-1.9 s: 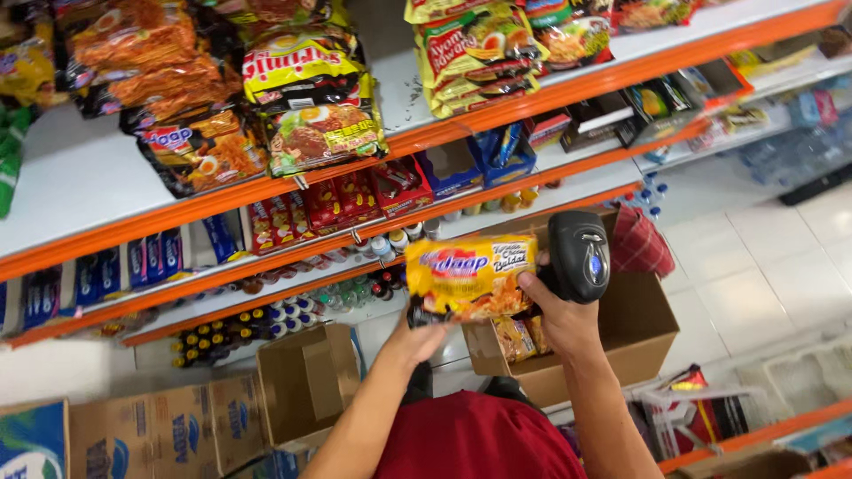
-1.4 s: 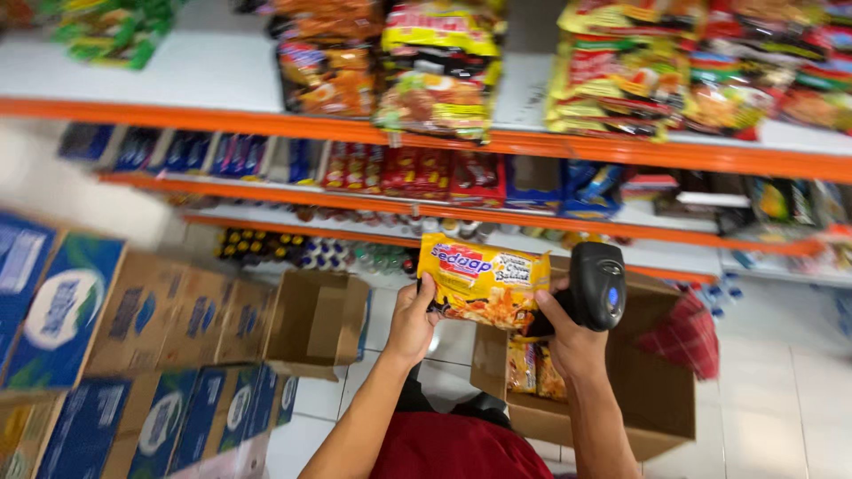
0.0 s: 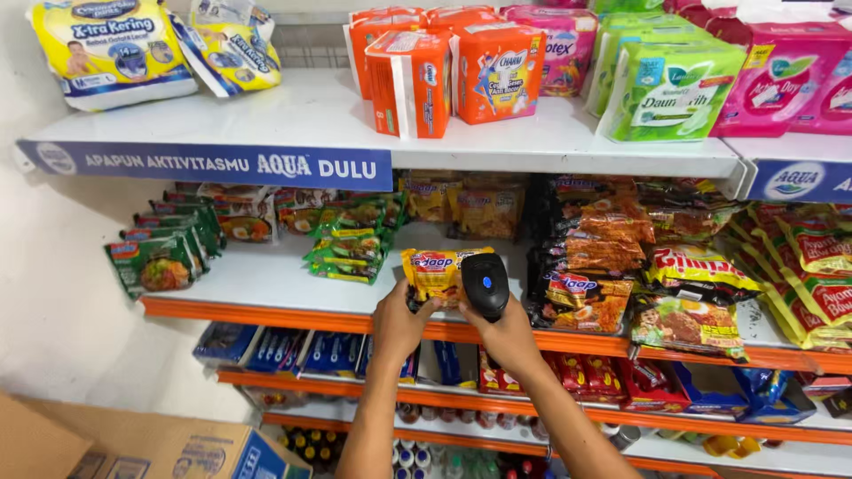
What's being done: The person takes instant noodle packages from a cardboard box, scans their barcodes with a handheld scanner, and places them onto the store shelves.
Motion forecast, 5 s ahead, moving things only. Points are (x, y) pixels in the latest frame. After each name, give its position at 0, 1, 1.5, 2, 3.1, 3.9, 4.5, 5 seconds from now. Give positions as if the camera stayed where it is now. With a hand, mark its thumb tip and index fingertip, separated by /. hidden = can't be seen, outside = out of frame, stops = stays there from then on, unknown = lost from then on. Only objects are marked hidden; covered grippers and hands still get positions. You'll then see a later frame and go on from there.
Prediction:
black handheld barcode scanner: (485, 285) (500, 256) outside outside outside outside outside outside
yellow Sedaap noodle packet: (445, 275) (491, 210) (486, 228) stops
left hand: (439, 299)/(419, 279) (475, 241)/(452, 217) (563, 471)/(569, 477) outside outside outside outside outside
right hand: (462, 306)/(467, 296) (478, 268)/(482, 260) outside outside outside outside outside outside

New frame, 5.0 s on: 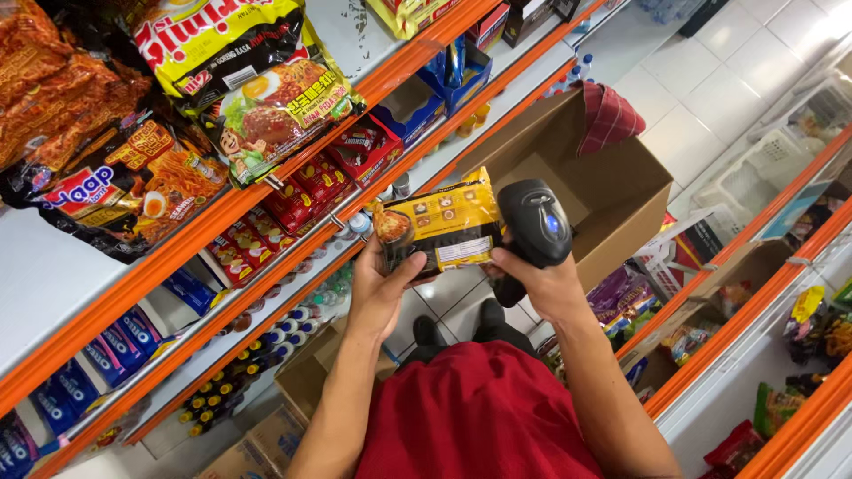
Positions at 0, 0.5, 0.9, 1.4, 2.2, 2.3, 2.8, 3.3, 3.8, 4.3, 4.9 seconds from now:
black handheld barcode scanner: (535, 225) (544, 208) (573, 169) (541, 155) (477, 268) (466, 276) (354, 329) (165, 308) (79, 232) (51, 236) (82, 263)
yellow Sedaap noodle packet: (439, 228) (459, 191) (477, 164) (443, 173) (312, 262) (301, 270) (178, 340) (83, 419) outside outside outside
left hand: (423, 256)/(409, 221) (439, 219)/(445, 202) (470, 200)/(466, 182) (452, 204)/(435, 188) (343, 283)/(323, 269) (332, 289)/(313, 274) (233, 352)/(211, 334) (155, 397)/(131, 415) outside outside outside
right hand: (494, 259)/(508, 239) (501, 245)/(514, 219) (530, 213)/(543, 187) (503, 207)/(511, 181) (474, 308)/(472, 300) (463, 319)/(460, 311) (355, 377)/(355, 364) (157, 396)/(129, 320) (75, 304)/(59, 255) (56, 288)/(71, 268) (74, 313)/(77, 288)

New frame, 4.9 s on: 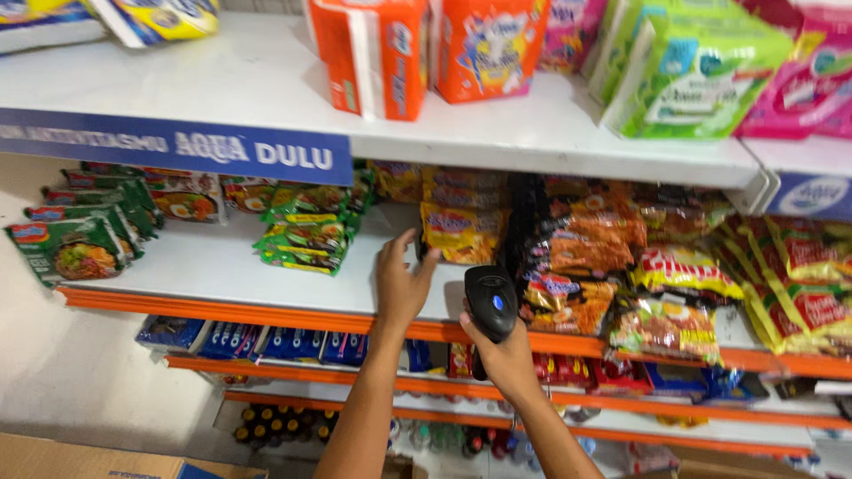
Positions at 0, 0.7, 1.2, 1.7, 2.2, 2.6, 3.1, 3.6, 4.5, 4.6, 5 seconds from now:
black handheld barcode scanner: (490, 302) outside outside outside outside outside outside outside outside outside outside
yellow Sedaap noodle packet: hidden hidden outside outside outside outside outside (634, 460) (601, 424) (593, 425) (586, 426)
left hand: (440, 258)/(417, 238) outside outside outside outside outside outside (594, 460)/(592, 436) (587, 448)/(555, 401) (584, 447)/(554, 401) (561, 444)/(569, 435)
right hand: (463, 321)/(466, 309) outside outside outside outside outside outside outside outside outside/(650, 476) outside/(643, 477)

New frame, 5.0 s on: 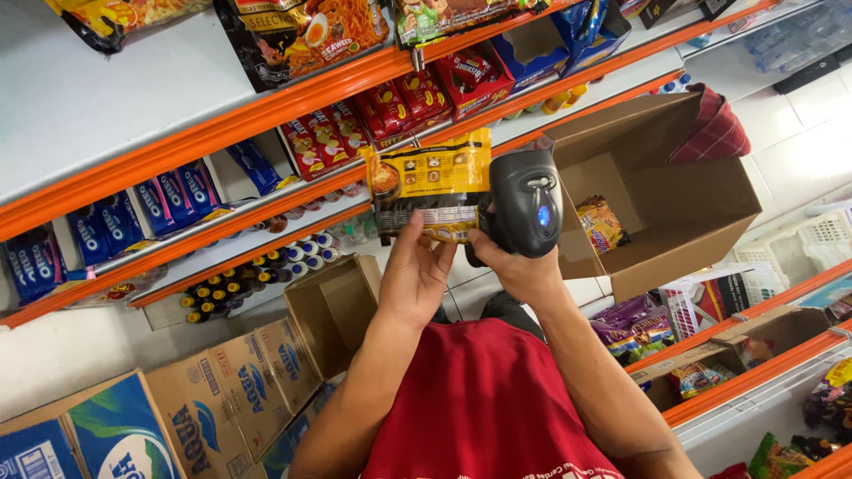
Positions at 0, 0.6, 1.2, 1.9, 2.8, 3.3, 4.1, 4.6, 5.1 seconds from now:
black handheld barcode scanner: (524, 202) (536, 205) (546, 216) (490, 269) (490, 168) (267, 139) (141, 61) (355, 202) (600, 286)
yellow Sedaap noodle packet: (429, 188) (427, 188) (405, 172) (388, 166) (391, 234) (159, 173) outside (105, 56) (105, 56)
left hand: (411, 217)/(424, 204) (428, 219)/(436, 209) (412, 209)/(423, 198) (400, 198)/(405, 186) (412, 310)/(349, 267) (158, 211)/(116, 185) (91, 49)/(40, 25) (210, 170)/(215, 167) (539, 249)/(538, 248)
right hand: (472, 237)/(492, 209) (483, 237)/(497, 213) (508, 239)/(507, 223) (463, 297)/(471, 296) (445, 231)/(453, 159) (257, 190)/(266, 182) (112, 104)/(125, 59) (324, 225)/(329, 206) (576, 289)/(579, 287)

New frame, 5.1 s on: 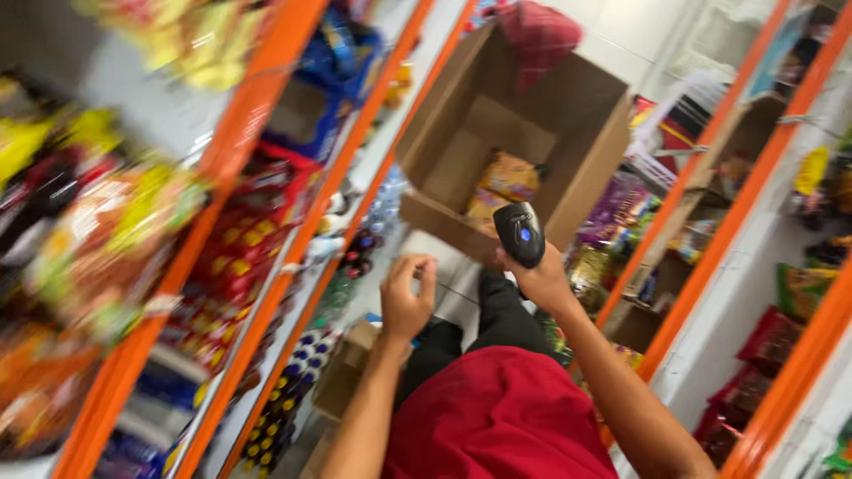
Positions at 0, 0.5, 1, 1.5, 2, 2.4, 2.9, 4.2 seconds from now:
black handheld barcode scanner: (519, 236) (573, 176) (565, 162) (569, 157) (565, 155) (476, 243) (444, 277) (388, 311)
yellow Sedaap noodle packet: (487, 213) (487, 213) (480, 203) (488, 195) (495, 194) (431, 274) (354, 371) (276, 420)
left hand: (431, 262)/(431, 260) (472, 193)/(462, 192) (475, 208)/(461, 205) (490, 210)/(473, 201) (485, 204)/(480, 189) (460, 294)/(415, 221) (325, 374)/(338, 301) (222, 401)/(253, 393)
right hand: (499, 255)/(503, 248) (556, 184)/(549, 177) (552, 170)/(542, 167) (555, 165)/(546, 162) (531, 192)/(541, 176) (451, 281)/(450, 269) (427, 317)/(427, 292) (374, 361)/(371, 329)

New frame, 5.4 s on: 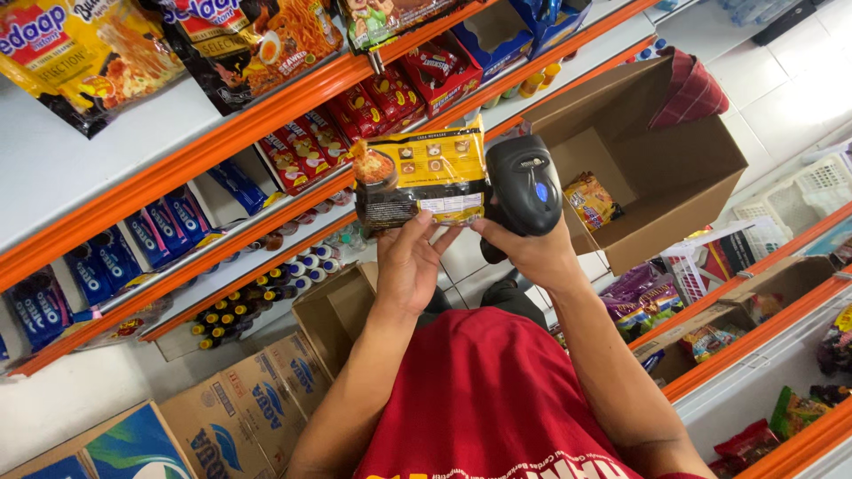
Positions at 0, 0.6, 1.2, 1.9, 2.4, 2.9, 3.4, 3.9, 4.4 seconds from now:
black handheld barcode scanner: (523, 186) (526, 185) (522, 187) (488, 244) (475, 161) (281, 116) (190, 130) (181, 159) (442, 216)
yellow Sedaap noodle packet: (421, 177) (417, 179) (402, 176) (364, 170) (383, 219) (220, 221) (104, 127) (129, 105) (114, 96)
left hand: (423, 215)/(429, 196) (415, 205)/(416, 186) (405, 208)/(397, 185) (377, 200)/(368, 181) (424, 235)/(402, 227) (218, 260)/(184, 233) (101, 162)/(49, 147) (162, 146)/(87, 131) (291, 214)/(284, 209)
right hand: (475, 228)/(494, 201) (476, 222)/(493, 196) (479, 221)/(488, 198) (469, 281)/(479, 277) (424, 230)/(431, 174) (250, 188)/(265, 164) (177, 180)/(194, 161) (160, 198)/(162, 145) (410, 235)/(408, 206)

